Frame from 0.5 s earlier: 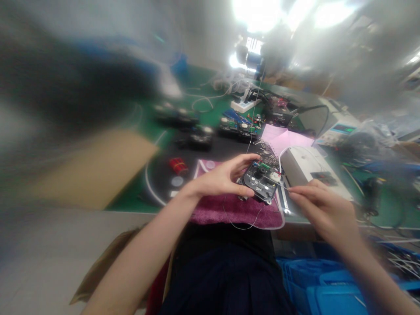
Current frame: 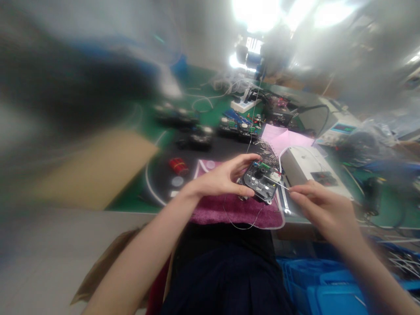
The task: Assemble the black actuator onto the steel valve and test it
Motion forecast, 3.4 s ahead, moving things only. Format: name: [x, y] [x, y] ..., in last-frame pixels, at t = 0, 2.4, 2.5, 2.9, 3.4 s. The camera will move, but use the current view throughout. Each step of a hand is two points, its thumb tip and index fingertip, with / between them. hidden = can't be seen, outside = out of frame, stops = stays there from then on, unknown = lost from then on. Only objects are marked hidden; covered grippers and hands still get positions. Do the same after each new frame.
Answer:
black actuator with circuit board: [262, 181] [261, 180] [262, 180] [263, 167] [268, 178]
thin metal tool: [281, 185] [309, 191] [307, 192] [277, 196] hidden
left hand: [253, 199]/[264, 158] [254, 199]/[264, 159] [254, 199]/[263, 159] [263, 184]/[252, 151] [273, 198]/[260, 159]
right hand: [293, 196]/[289, 197] [313, 208]/[309, 204] [313, 210]/[311, 205] [281, 205]/[280, 200] [326, 155]/[322, 153]

